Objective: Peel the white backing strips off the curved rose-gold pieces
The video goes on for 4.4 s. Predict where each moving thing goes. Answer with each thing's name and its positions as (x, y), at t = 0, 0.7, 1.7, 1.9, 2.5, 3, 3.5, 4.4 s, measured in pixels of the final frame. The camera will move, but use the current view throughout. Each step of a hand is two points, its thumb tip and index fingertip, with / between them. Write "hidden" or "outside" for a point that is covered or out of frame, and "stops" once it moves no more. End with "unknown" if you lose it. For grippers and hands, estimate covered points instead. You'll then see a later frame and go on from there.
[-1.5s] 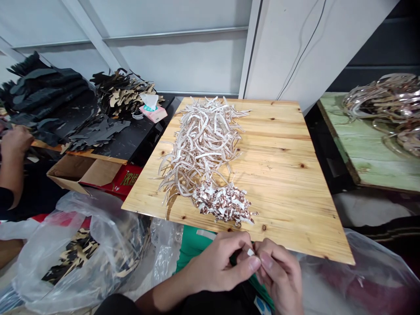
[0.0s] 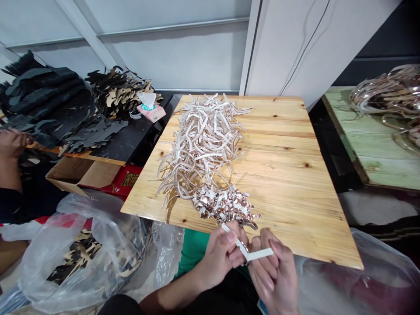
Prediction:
curved rose-gold piece: (236, 242) (229, 244) (227, 246) (228, 245) (228, 242) (228, 243) (230, 236) (231, 242)
white backing strip: (261, 254) (260, 258) (261, 256) (264, 263) (277, 253) (283, 250) (279, 264) (308, 294)
left hand: (236, 231)/(231, 250) (251, 238)/(241, 251) (236, 240)/(236, 256) (257, 241)/(245, 256) (242, 234)/(240, 260) (240, 235)/(239, 258) (256, 249)/(244, 257) (248, 242)/(246, 260)
right hand: (269, 233)/(272, 265) (247, 245)/(244, 258) (247, 242)/(244, 256) (252, 246)/(249, 263) (282, 243)/(282, 271) (292, 237)/(293, 267) (262, 254)/(260, 281) (333, 288)/(317, 308)

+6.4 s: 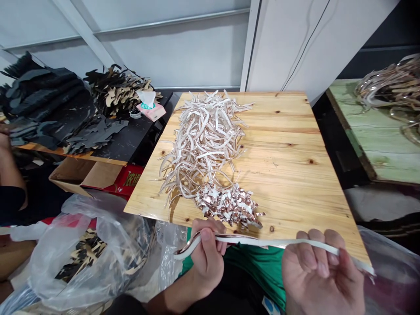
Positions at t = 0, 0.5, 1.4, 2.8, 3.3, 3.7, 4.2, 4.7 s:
curved rose-gold piece: (213, 238) (223, 232) (229, 262) hidden hidden (164, 163) stops
white backing strip: (312, 243) (331, 252) hidden hidden hidden hidden hidden hidden
clump of white and rose-gold scraps: (228, 205) (228, 205) (228, 205) (218, 197) (232, 203) (216, 202) (237, 209) (233, 227)
left hand: (205, 226)/(216, 238) (202, 222)/(214, 237) (269, 284)/(274, 267) unknown
right hand: (342, 251)/(337, 267) (320, 246)/(318, 242) (259, 268)/(253, 270) (237, 197)/(233, 186) (264, 213)/(263, 221) (235, 205)/(233, 217) (235, 214)/(268, 198) (233, 243)/(240, 214)

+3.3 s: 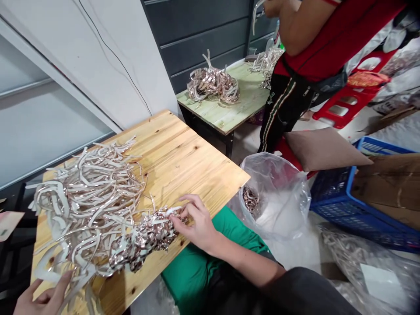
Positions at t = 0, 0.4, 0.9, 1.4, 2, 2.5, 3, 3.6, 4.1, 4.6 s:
clump of white and rose-gold scraps: (148, 236) (129, 252) (162, 234) (167, 252) (176, 259) (212, 197) (202, 206) (204, 203) (181, 210) (187, 204)
right hand: (172, 218)/(178, 223) (140, 239)/(149, 249) (161, 241)/(172, 204) (179, 262)/(163, 236) (195, 250)/(168, 252) (205, 213)/(217, 194) (203, 225)/(209, 199) (212, 187)/(204, 180) (182, 217)/(176, 195) (184, 198)/(176, 192)

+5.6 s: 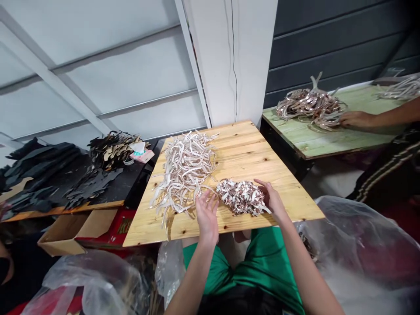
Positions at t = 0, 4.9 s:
right hand: (266, 180)/(255, 181) (289, 247)/(290, 247)

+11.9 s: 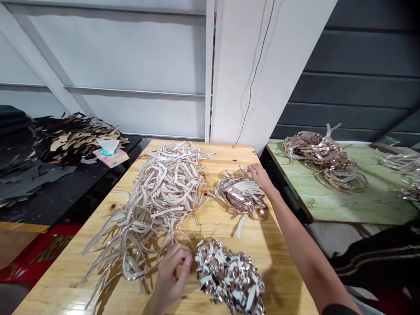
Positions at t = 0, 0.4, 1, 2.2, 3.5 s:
curved rose-gold piece: (244, 171) (249, 174) (249, 174) (255, 155) (264, 221)
left hand: (187, 255)/(190, 267) (187, 257)/(190, 269) (185, 256)/(189, 267) (187, 256)/(189, 267) (180, 260)/(184, 265)
right hand: (245, 168)/(246, 165) (254, 173)/(255, 171) (254, 175)/(254, 173) (270, 161)/(265, 160) (279, 234)/(280, 231)

